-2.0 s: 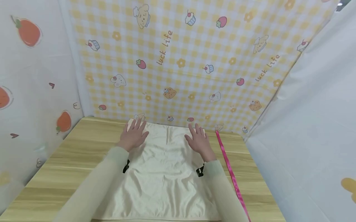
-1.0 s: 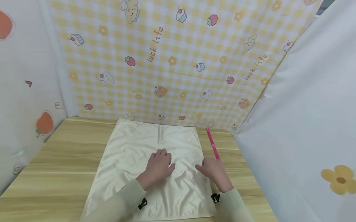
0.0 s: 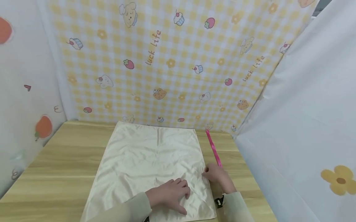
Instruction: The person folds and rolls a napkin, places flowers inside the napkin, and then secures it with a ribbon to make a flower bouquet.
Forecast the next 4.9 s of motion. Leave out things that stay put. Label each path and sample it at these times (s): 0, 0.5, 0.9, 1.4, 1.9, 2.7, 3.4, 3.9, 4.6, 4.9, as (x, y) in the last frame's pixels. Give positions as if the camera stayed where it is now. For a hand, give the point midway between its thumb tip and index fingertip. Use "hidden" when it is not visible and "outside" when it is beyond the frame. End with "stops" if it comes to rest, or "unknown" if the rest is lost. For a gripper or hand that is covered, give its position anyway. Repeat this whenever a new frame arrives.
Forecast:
left hand: (184, 209) (179, 213) (181, 215) (181, 214) (181, 214) (186, 213) (182, 214) (182, 210) (179, 205) (178, 199)
right hand: (203, 176) (206, 177) (204, 174) (205, 168) (203, 174) (202, 174) (203, 175) (202, 178) (201, 176) (201, 171)

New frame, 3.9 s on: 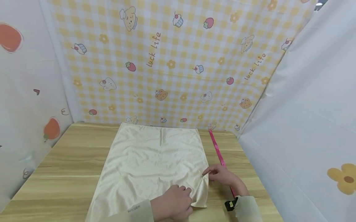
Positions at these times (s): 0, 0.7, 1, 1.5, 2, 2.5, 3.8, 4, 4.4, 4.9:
cream satin napkin: (154, 166) (154, 166) (153, 165) (152, 164) (150, 163) (148, 163) (146, 163) (146, 163) (145, 163) (144, 161)
left hand: (185, 209) (181, 204) (179, 198) (174, 187) (168, 179) (162, 174) (149, 160) (148, 157) (146, 154) (139, 150)
right hand: (204, 178) (203, 175) (204, 171) (201, 167) (198, 163) (192, 158) (180, 143) (178, 141) (175, 138) (168, 133)

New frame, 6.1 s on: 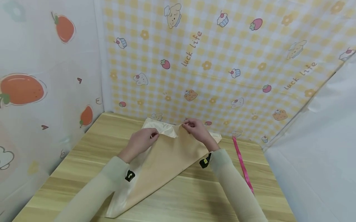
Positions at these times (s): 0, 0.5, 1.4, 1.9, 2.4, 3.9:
cream satin napkin: (164, 157) (162, 155) (159, 151) (157, 150) stops
left hand: (156, 137) (153, 130) (145, 125) (144, 122) (141, 123) (138, 128)
right hand: (180, 125) (176, 120) (168, 115) (164, 114) (161, 116) (173, 128)

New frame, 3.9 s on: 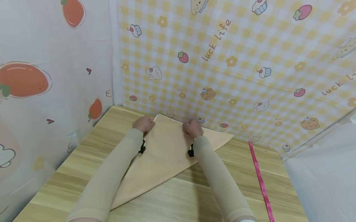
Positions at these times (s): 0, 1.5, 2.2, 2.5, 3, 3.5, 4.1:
left hand: (147, 125) (147, 125) (148, 126) (145, 124) (151, 156) (143, 197) (121, 213)
right hand: (185, 128) (212, 135) (225, 139) (224, 140) (204, 143) (185, 157) (187, 161)

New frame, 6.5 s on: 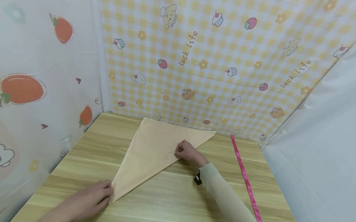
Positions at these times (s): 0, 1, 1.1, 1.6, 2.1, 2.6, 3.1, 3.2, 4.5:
right hand: (173, 155) (112, 198) (112, 199) (111, 201) (111, 202) (110, 202) (110, 203) (110, 203) (109, 207)

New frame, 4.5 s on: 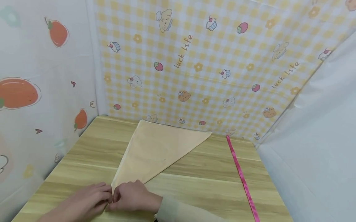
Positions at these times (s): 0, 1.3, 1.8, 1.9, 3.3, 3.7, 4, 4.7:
left hand: (105, 206) (104, 203) (109, 202) (109, 201) (111, 201) (113, 199) stops
right hand: (107, 211) (111, 208) (111, 207) (110, 207) (116, 203) (114, 205) (115, 203) (119, 200)

